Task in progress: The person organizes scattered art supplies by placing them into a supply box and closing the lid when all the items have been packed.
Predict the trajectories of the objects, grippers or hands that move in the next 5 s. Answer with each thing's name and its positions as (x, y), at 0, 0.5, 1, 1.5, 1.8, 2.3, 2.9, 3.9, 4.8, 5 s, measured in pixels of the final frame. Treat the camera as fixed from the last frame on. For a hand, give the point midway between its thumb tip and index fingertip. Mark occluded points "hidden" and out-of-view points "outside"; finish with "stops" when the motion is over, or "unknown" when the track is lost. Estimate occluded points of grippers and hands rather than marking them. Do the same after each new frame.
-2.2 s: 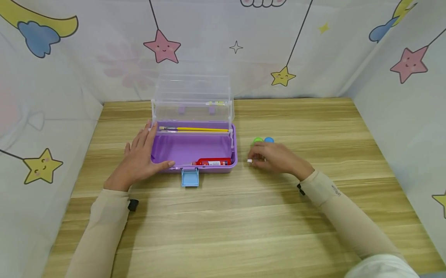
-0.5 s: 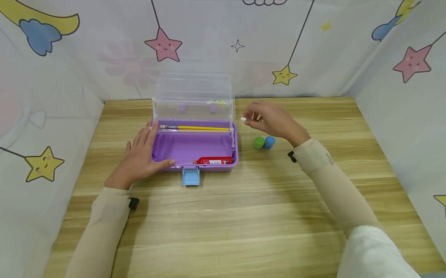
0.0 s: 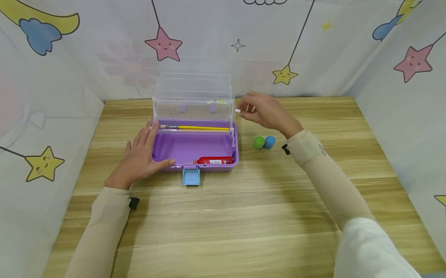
small paint tube with white cap: (240, 111) (233, 104) (225, 95) (217, 92) (213, 90) (207, 90) (208, 97) (215, 99) stops
right hand: (236, 114) (230, 107) (221, 99) (214, 95) (210, 93) (203, 93) (205, 98) (238, 108) (252, 144) (252, 144)

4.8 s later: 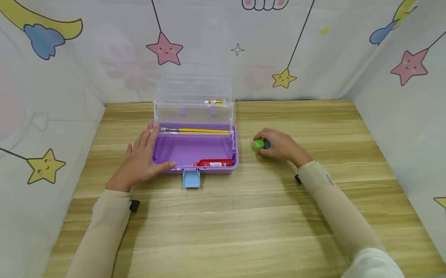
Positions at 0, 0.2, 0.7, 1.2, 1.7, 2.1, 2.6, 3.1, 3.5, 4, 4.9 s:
green paint jar: (259, 145) (258, 145) (258, 145) (256, 139) (251, 126) (247, 113) (240, 99) (231, 84) (223, 78) (223, 80) (224, 82)
right hand: (252, 146) (252, 146) (252, 146) (249, 139) (244, 128) (241, 114) (233, 101) (225, 86) (217, 80) (217, 82) (237, 102)

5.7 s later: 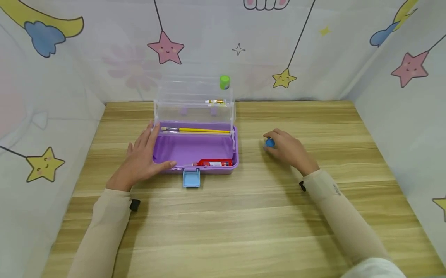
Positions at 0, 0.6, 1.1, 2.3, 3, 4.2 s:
blue paint jar: (270, 143) (269, 145) (265, 139) (241, 93) (221, 80) (214, 82)
right hand: (260, 143) (260, 145) (256, 138) (234, 93) (215, 83) (210, 77)

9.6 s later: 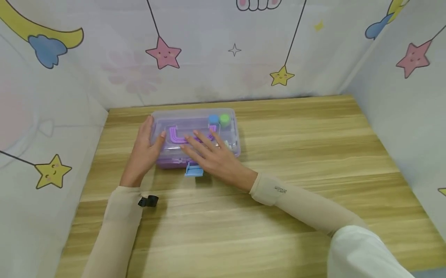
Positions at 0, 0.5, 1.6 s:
left hand: (156, 123) (156, 124) (174, 144)
right hand: (189, 149) (188, 156) (202, 145)

